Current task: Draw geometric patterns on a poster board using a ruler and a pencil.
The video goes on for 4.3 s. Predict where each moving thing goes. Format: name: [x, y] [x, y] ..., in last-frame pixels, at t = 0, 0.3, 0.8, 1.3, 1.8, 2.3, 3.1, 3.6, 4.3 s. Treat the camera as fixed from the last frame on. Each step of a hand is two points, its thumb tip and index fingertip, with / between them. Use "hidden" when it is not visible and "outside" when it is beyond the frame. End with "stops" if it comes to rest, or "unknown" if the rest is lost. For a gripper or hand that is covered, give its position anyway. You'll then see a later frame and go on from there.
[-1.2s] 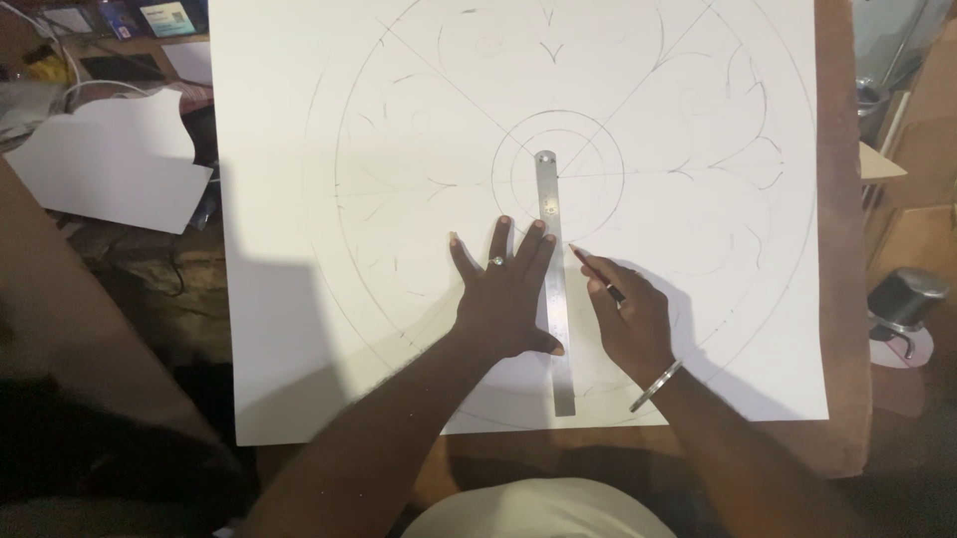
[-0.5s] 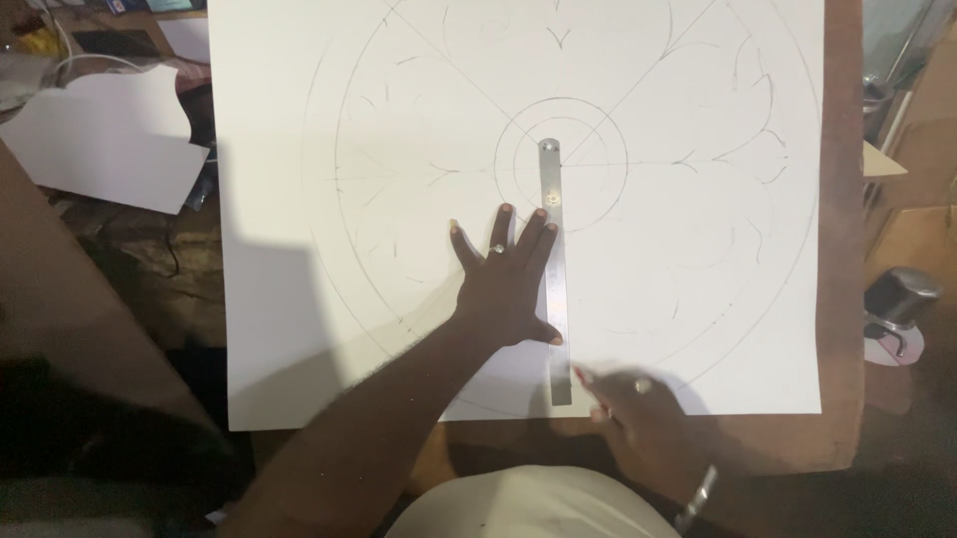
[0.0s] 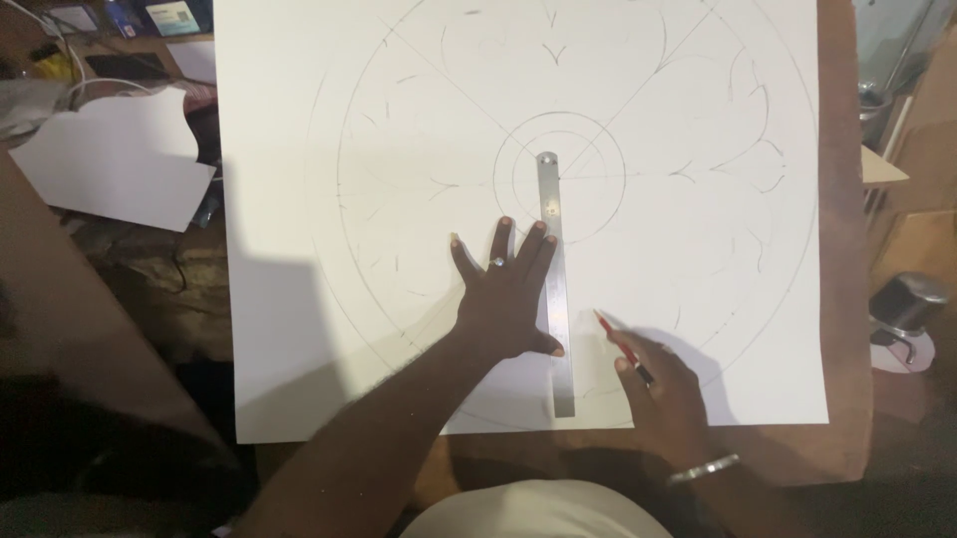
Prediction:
metal ruler: [556, 282] [557, 285] [549, 283] [520, 233] [495, 182] [540, 269] [541, 283] [544, 263] [545, 268]
red pencil: [625, 348] [639, 307] [858, 326] [809, 360] [708, 342] [608, 379] [618, 348] [620, 335] [622, 341]
white poster board with circular pattern: [528, 187] [528, 187] [526, 185] [541, 151] [538, 117] [522, 142] [518, 149] stops
left hand: [558, 359]/[546, 239] [560, 360]/[547, 239] [545, 353]/[543, 234] [489, 302]/[532, 186] [465, 250]/[517, 133] [546, 336]/[521, 219] [549, 342]/[525, 225] stops
right hand: [618, 362]/[615, 333] [635, 324]/[631, 293] [803, 334]/[863, 300] [791, 418]/[791, 367] [726, 395]/[714, 365] [644, 430]/[616, 394] [569, 405]/[616, 332] stops

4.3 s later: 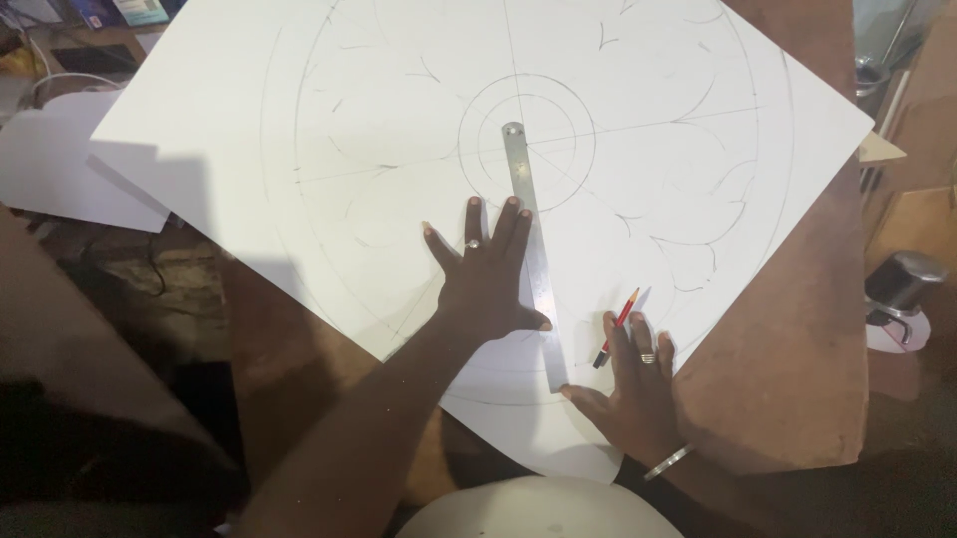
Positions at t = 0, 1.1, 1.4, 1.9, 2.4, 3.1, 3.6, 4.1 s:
red pencil: [616, 329] [614, 329] [614, 328] [614, 330] [614, 328] [555, 180] [557, 203] [630, 394]
right hand: [564, 394]/[611, 319] [563, 396]/[610, 320] [565, 396]/[610, 319] [564, 397]/[609, 322] [566, 395]/[609, 323] [551, 198]/[553, 168] [551, 220]/[545, 181] [634, 433]/[620, 390]

